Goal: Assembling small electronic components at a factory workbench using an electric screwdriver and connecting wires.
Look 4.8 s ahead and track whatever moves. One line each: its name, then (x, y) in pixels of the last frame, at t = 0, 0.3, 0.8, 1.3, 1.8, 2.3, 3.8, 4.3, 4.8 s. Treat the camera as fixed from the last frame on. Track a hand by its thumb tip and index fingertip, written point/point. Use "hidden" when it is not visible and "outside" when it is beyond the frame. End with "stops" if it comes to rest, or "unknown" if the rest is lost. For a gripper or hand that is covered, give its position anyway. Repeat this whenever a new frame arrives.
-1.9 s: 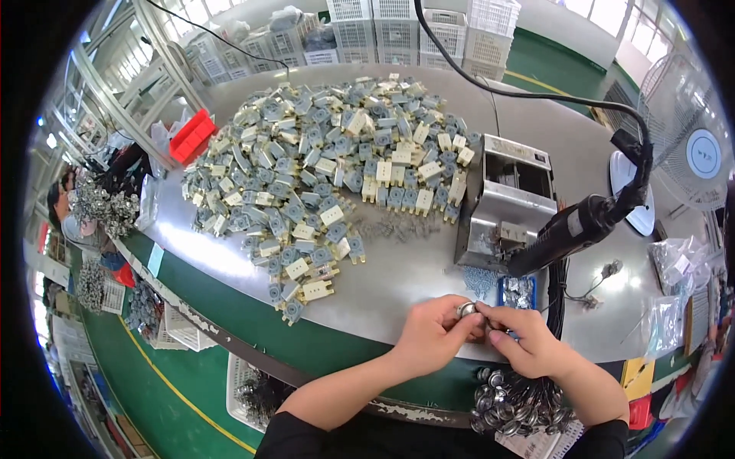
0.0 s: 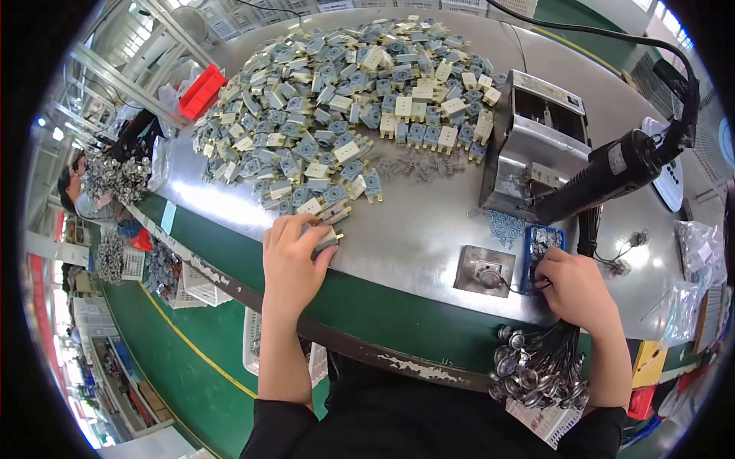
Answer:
grey and cream switch housing: (324, 238) (360, 250) (445, 258) (445, 248) (480, 274) stops
round metal capsule with black wire: (490, 278) (486, 276) (482, 278) (501, 267) (530, 268) (589, 278) (494, 259) (490, 272) (487, 274)
left hand: (330, 250)/(323, 229) (361, 265)/(358, 241) (424, 252)/(438, 229) (454, 270)/(450, 231) (486, 284)/(490, 268) (470, 221)/(464, 206) (484, 286)/(491, 256) (484, 287)/(490, 263) (485, 289)/(494, 269)
right hand: (544, 290)/(544, 278) (540, 291)/(540, 279) (538, 288)/(537, 277) (551, 282)/(548, 275) (559, 282)/(548, 271) (550, 279)/(546, 275) (523, 272)/(518, 265) (515, 278)/(509, 270) (518, 282)/(508, 272)

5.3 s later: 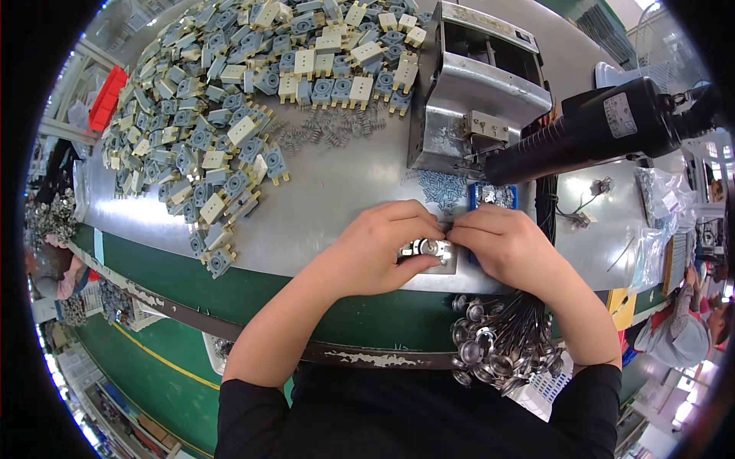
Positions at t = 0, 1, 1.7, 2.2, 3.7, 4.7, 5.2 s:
black electric screwdriver: (586, 131) (586, 131) (586, 131) (591, 107) (598, 92) stops
right hand: (474, 249)/(456, 235) (458, 236)/(441, 194) (522, 243)/(538, 209) (654, 141)/(546, 54) (684, 130)/(573, 29) unknown

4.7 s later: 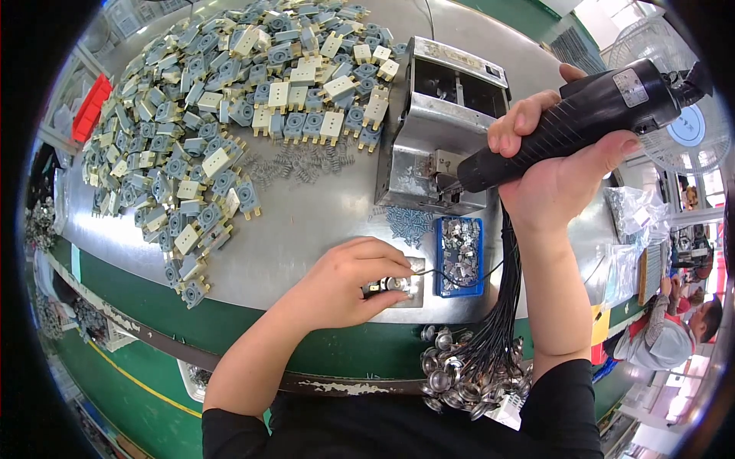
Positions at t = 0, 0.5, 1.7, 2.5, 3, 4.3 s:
black electric screwdriver: (564, 128) (564, 127) (534, 254) (526, 280) (596, 169) (555, 189)

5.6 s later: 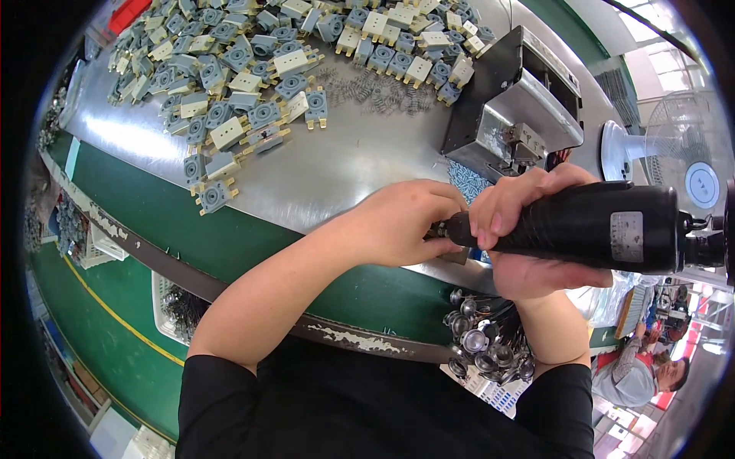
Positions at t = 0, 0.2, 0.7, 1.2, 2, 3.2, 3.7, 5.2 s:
black electric screwdriver: (574, 226) (601, 203) (588, 176) (617, 166) stops
grey and cream switch housing: (440, 232) (444, 232) (442, 253) (442, 238) (588, 198) stops
round metal capsule with black wire: (441, 229) (448, 231) (442, 251) (441, 231) (578, 197) stops
round metal capsule with black wire: hidden hidden hidden hidden hidden (522, 348) (515, 312) (522, 272)
left hand: (451, 251)/(452, 229) (449, 250)/(456, 227) (444, 263)/(454, 245) (446, 251)/(453, 228) (445, 266)/(452, 239) (506, 380)/(533, 341) (509, 370)/(521, 328) (516, 341)/(541, 261)
right hand: (615, 309)/(540, 156) (669, 276)/(589, 109) (619, 215)/(578, 136) (457, 265)/(464, 221) (596, 196)/(596, 200) (542, 306)/(532, 320) (550, 308)/(544, 321) (553, 284)/(565, 269)

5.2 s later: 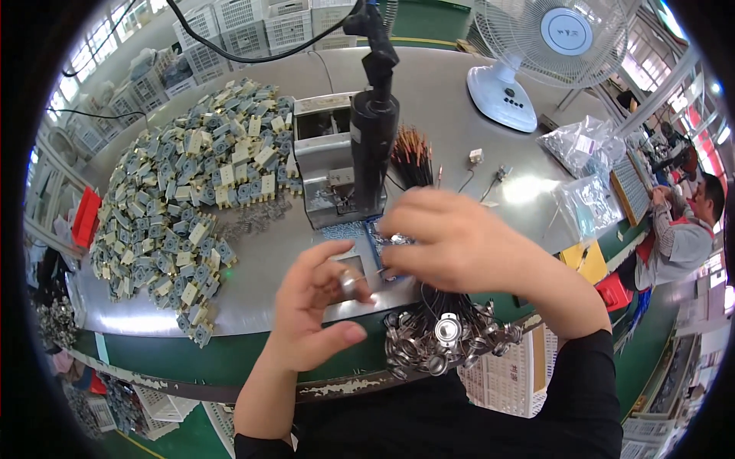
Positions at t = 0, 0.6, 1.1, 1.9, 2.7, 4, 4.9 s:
round metal capsule with black wire: (348, 282) (299, 302) (328, 287) (332, 313) (323, 286) (325, 283) (433, 242)
grey and cream switch housing: hidden hidden (201, 333) (201, 333) (201, 333) (201, 333) (234, 339)
left hand: (373, 332)/(363, 264) (317, 308)/(302, 300) (329, 291)/(340, 270) (348, 344)/(330, 313) (322, 287)/(318, 282) (323, 288)/(333, 274) (253, 341)/(230, 322)
right hand: (412, 268)/(402, 252) (335, 292)/(323, 285) (347, 278)/(340, 275) (348, 309)/(346, 300) (345, 287)/(331, 272) (363, 287)/(324, 266) (405, 239)/(393, 230)

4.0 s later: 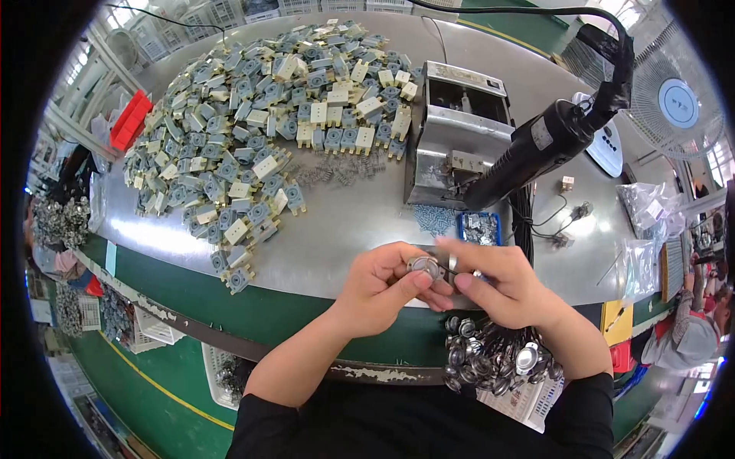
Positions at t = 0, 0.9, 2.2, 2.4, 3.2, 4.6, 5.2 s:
round metal capsule with black wire: (425, 271) (528, 260) (425, 327) (423, 325) (418, 316) (416, 318) (447, 315)
grey and cream switch housing: (239, 279) (283, 298) (420, 270) (419, 269) (422, 267) (418, 268) (425, 266)
left hand: (422, 276)/(434, 262) (302, 303)/(283, 277) (427, 282)/(426, 267) (420, 276)/(423, 262) (400, 211)/(393, 205) (428, 278)/(429, 262) (432, 306)/(434, 249)
right hand: (464, 288)/(435, 254) (502, 246)/(496, 234) (481, 276)/(484, 268) (482, 277)/(485, 267) (481, 272)/(482, 267) (483, 275)/(478, 265) (486, 300)/(470, 298)

